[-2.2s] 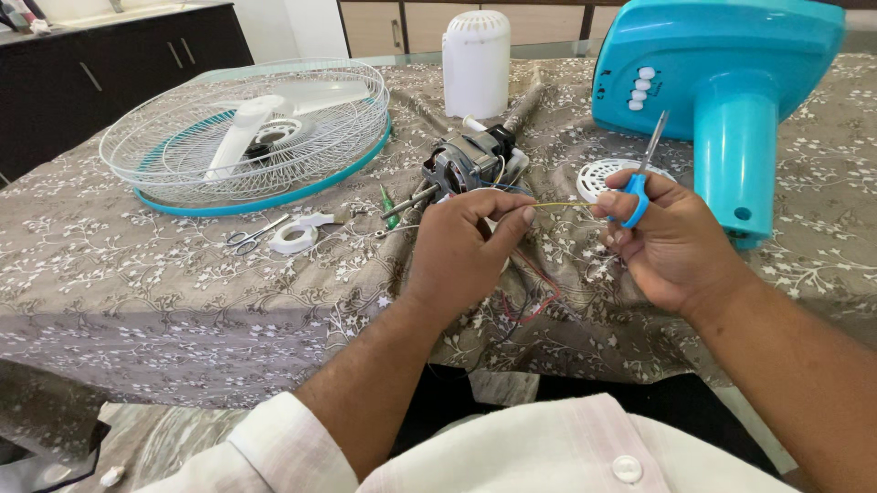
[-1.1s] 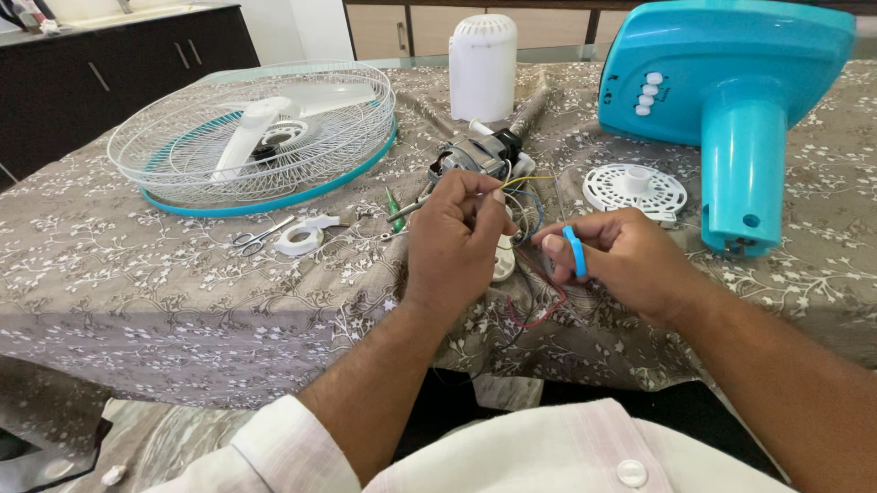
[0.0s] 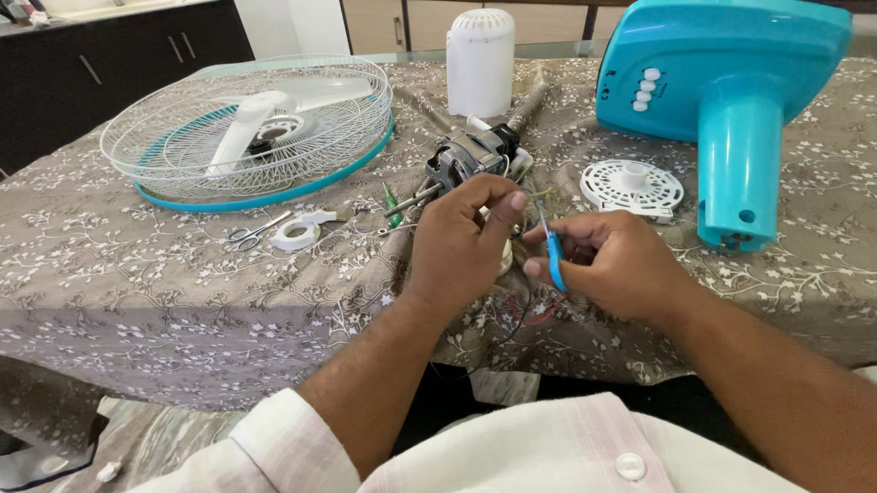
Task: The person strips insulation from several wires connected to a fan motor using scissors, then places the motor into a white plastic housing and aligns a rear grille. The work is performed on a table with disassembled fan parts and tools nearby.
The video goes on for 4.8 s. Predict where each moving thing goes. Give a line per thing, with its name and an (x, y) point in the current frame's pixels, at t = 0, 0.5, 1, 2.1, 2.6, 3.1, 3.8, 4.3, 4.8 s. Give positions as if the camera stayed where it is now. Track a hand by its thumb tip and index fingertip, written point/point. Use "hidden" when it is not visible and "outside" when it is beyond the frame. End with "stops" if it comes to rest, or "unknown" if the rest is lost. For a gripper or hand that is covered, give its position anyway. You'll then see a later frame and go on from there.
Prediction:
blue-handled scissors: (551, 244) (563, 224) (599, 195) (550, 223) (562, 226) (566, 227) (575, 236) (571, 237) (572, 230)
left hand: (520, 196)/(517, 196) (519, 195)/(517, 191) (509, 192)/(512, 186) (522, 173)/(523, 188) (532, 181)/(532, 193) (528, 181)/(530, 190) (534, 197)/(534, 200) (540, 199)/(537, 205) (531, 179)/(545, 198)
right hand: (538, 274)/(536, 247) (550, 260)/(564, 215) (585, 189)/(569, 205) (523, 240)/(530, 257) (531, 252)/(551, 241) (531, 258)/(559, 252) (548, 277)/(590, 279) (541, 277)/(586, 276) (546, 258)/(562, 264)

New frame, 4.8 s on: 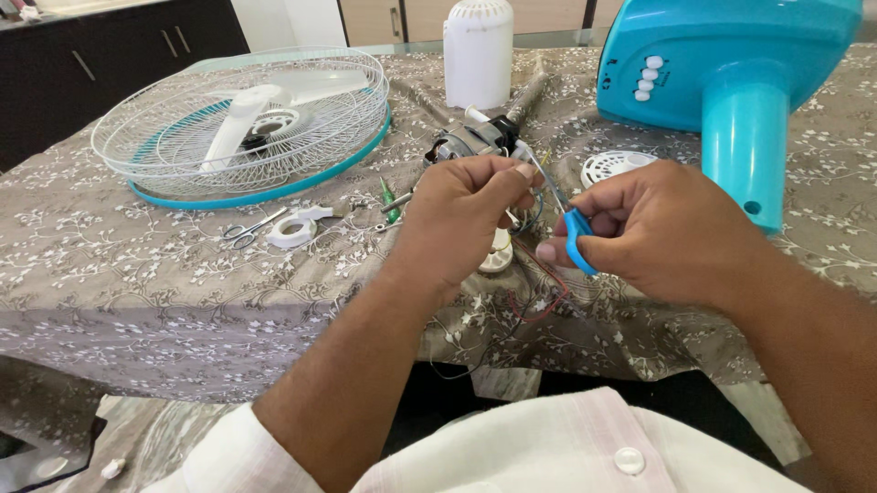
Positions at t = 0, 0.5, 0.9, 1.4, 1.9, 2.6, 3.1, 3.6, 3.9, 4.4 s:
blue-handled scissors: (570, 220) (568, 226) (574, 228) (572, 228) (570, 229) (566, 225) (575, 218) (594, 171) stops
colored motor wires: (532, 203) (533, 207) (535, 205) (533, 204) (533, 206) (538, 205) (533, 209) (549, 202) (554, 203) (543, 215)
left hand: (528, 169)/(542, 189) (526, 184)/(532, 194) (531, 181)/(529, 192) (529, 178)/(529, 189) (529, 182)/(532, 191) (533, 187)/(536, 194) (528, 177)/(534, 185) (547, 189)/(553, 193) (547, 203)/(550, 217) (544, 190)/(532, 167)
right hand: (544, 250)/(560, 256) (540, 267)/(570, 266) (539, 272)/(593, 268) (538, 272)/(588, 275) (536, 270)/(584, 277) (548, 264)/(574, 260) (543, 249)/(569, 241) (566, 196)/(563, 162) (572, 193)/(568, 162) (564, 214)/(570, 187)

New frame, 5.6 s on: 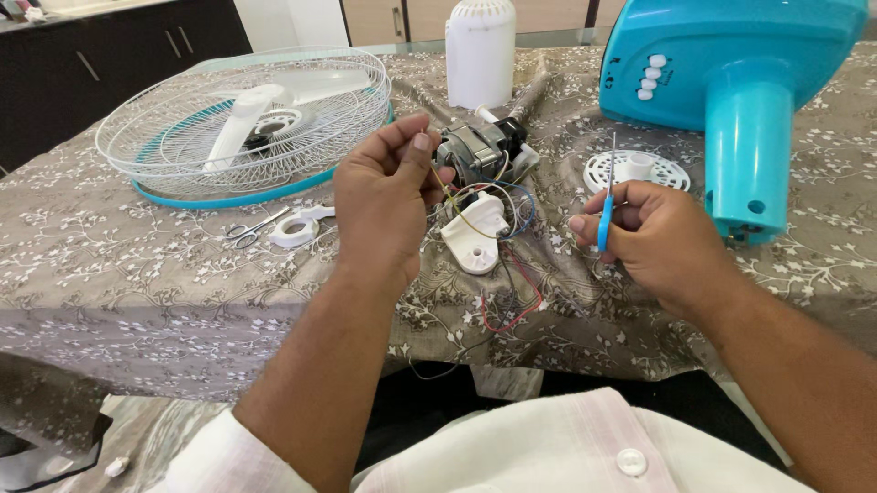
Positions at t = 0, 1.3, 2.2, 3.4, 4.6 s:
blue-handled scissors: (607, 203) (612, 202) (611, 203) (611, 202) (649, 184)
colored motor wires: (486, 212) (505, 247) (508, 242) (548, 264) (521, 252)
left hand: (428, 134)/(430, 121) (459, 155)/(484, 186) (467, 196)/(460, 202) (558, 253)/(536, 263) (540, 116)/(553, 161)
right hand: (576, 224)/(583, 221) (582, 222)/(588, 211) (580, 222)/(587, 215) (582, 225)/(587, 215) (619, 196)/(619, 194)

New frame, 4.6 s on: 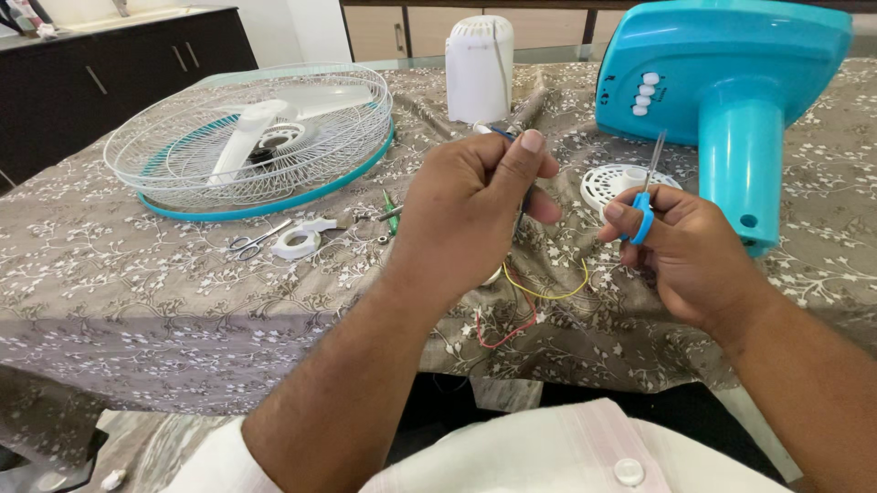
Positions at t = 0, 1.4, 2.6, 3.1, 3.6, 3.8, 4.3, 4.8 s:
blue-handled scissors: (644, 200) (543, 174) (254, 224) (253, 247) (250, 257) stops
metal fan motor: (496, 133) (496, 133) (496, 133) (496, 133) (496, 133) (460, 172) (455, 168) (446, 166)
white plastic neck bracket: (492, 275) (492, 275) (492, 275) (492, 275) (492, 275) (492, 275) (466, 244) (493, 196)
colored motor wires: (521, 267) (512, 296) (502, 285) (501, 283) (504, 295) (504, 295) (525, 296) (577, 179)
left hand: (539, 136)/(551, 178) (581, 223)/(559, 222) (279, 237)/(238, 209) (265, 260)/(254, 233) (415, 214)/(403, 175) (435, 193)/(420, 186) (431, 192)/(407, 188) (430, 190)/(396, 188)
right hand: (615, 211)/(615, 209) (528, 173)/(531, 198) (510, 255)/(512, 255) (513, 254)/(513, 251) (495, 219)/(521, 211) (473, 254)/(520, 220) (504, 280)/(510, 281) (593, 163)/(601, 169)

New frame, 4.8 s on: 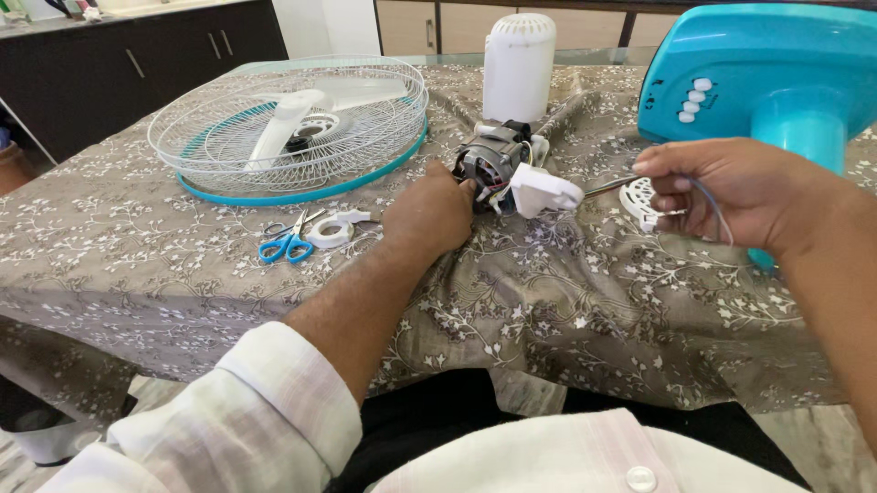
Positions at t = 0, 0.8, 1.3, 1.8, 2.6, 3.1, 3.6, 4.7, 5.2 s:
metal fan motor: (493, 159) (501, 159) (505, 163) (513, 168) (513, 157) stops
white plastic neck bracket: (544, 192) (567, 186) (576, 186) (594, 179) (580, 203) (575, 196) (577, 194) (579, 212) (567, 194)
colored motor wires: (630, 179) (731, 239) (731, 239) (731, 239) (739, 247) (622, 193) (635, 189) (694, 197) (692, 185)
left hand: (470, 183)/(435, 179) (474, 181)/(438, 180) (479, 184)/(442, 180) (510, 225)/(475, 224) (572, 230)/(570, 204) (565, 226)/(562, 205) (572, 218)/(563, 198) (574, 228)/(571, 202) (563, 219)/(554, 194)
right hand: (644, 164)/(651, 171) (612, 154)/(607, 177) (582, 211)/(600, 162) (606, 194)/(623, 170) (610, 200)/(599, 189) (608, 187)/(613, 192) (650, 188)/(674, 196) (777, 176)/(782, 181) (815, 178)/(840, 184)

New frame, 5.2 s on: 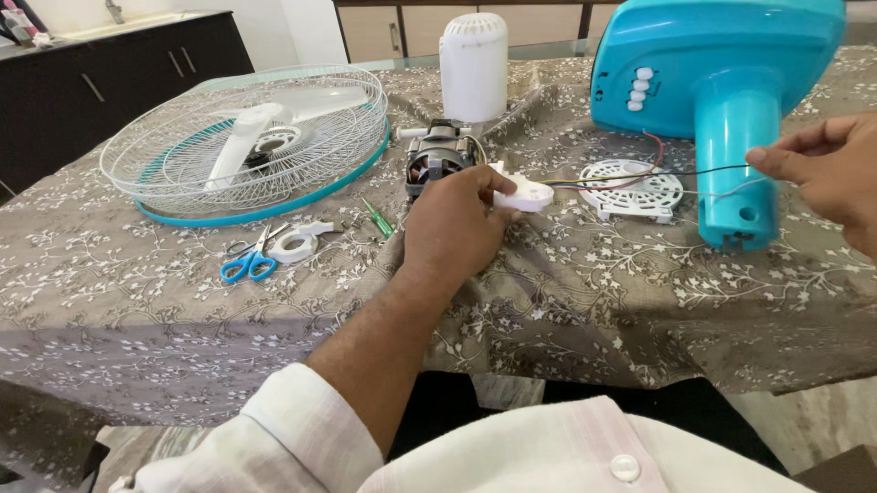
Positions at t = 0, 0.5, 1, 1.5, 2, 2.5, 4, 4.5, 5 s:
metal fan motor: (440, 159) (440, 159) (440, 159) (440, 159) (442, 154) (436, 151) (511, 145) stops
white plastic neck bracket: (522, 192) (516, 186) (515, 185) (524, 216) (511, 214) stops
colored motor wires: (644, 174) (592, 179) (567, 189) (575, 220) (572, 229) stops
white plastic motor housing: (474, 67) (474, 67) (474, 67) (474, 67) (474, 67) (474, 67) (536, 2) (542, 10) (536, 19)
left hand: (516, 217)/(506, 193) (512, 214)/(497, 192) (510, 210)/(495, 190) (524, 230)/(504, 226) (455, 173)/(437, 156) (424, 178)/(391, 161) (449, 35)/(449, 59) (439, 73)/(440, 91) (409, 129)/(410, 137)
right hand: (755, 159)/(778, 163) (613, 178)/(629, 143) (578, 197)/(591, 210) (590, 203)/(600, 206) (586, 225)/(642, 159) (601, 215)/(613, 205) (544, 26)/outside (535, 47)/outside (551, 30)/outside

